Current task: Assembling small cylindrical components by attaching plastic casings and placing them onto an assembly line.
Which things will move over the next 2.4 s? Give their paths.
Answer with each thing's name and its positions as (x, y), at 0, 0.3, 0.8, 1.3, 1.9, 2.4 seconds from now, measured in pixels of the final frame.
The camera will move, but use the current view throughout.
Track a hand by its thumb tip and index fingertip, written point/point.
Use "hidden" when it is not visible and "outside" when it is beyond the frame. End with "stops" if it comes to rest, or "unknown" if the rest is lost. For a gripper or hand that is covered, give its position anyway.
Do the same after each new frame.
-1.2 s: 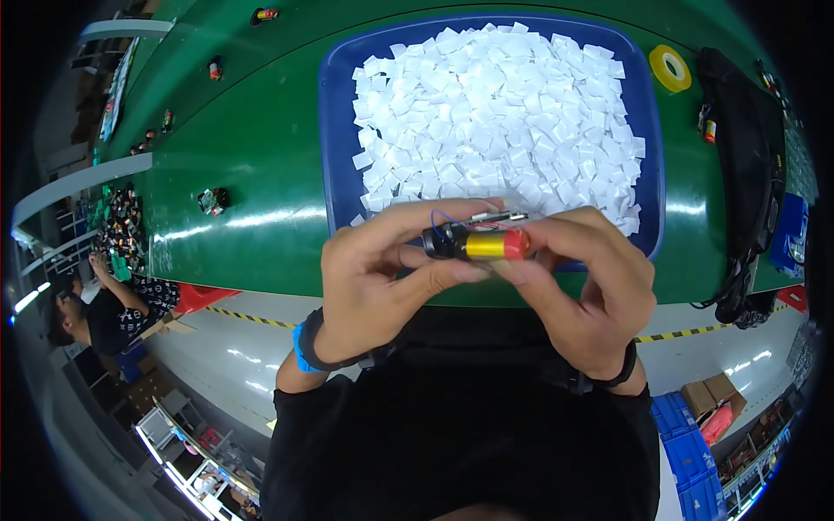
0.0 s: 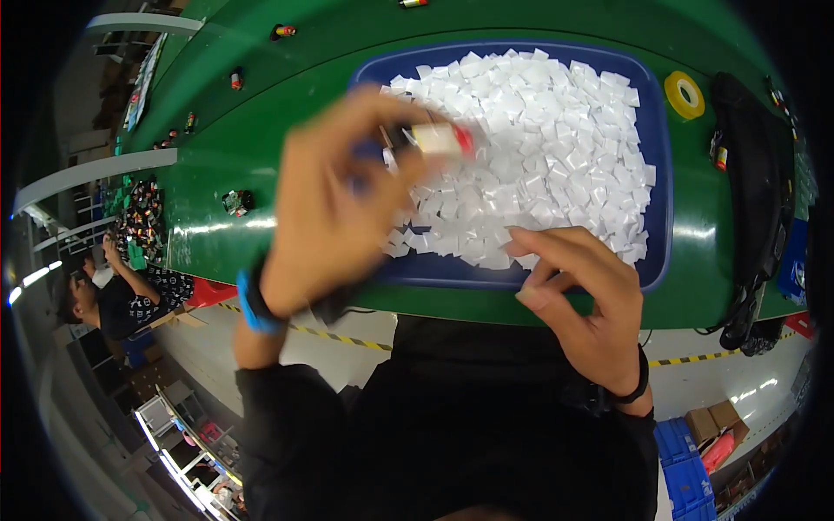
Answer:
gold and red cylindrical component with circuit board: (430, 139) (360, 81) (296, 37) stops
gold and red cylindrical component with circuit board: (413, 3) (413, 3) (420, 25) (458, 238) (497, 244) (504, 256)
small white square piece: hidden hidden (538, 191) (473, 243) (491, 275) (509, 288)
left hand: (447, 163)/(433, 123) outside/(336, 3) (398, 15)/outside (420, 279)/(425, 242) (436, 296)/(438, 230) (448, 295)/(446, 271)
right hand: (523, 285)/(523, 244) (542, 303)/(546, 252) (540, 228)/(542, 169) (479, 261)/(480, 234) (498, 303)/(479, 296) (530, 298)/(518, 292)

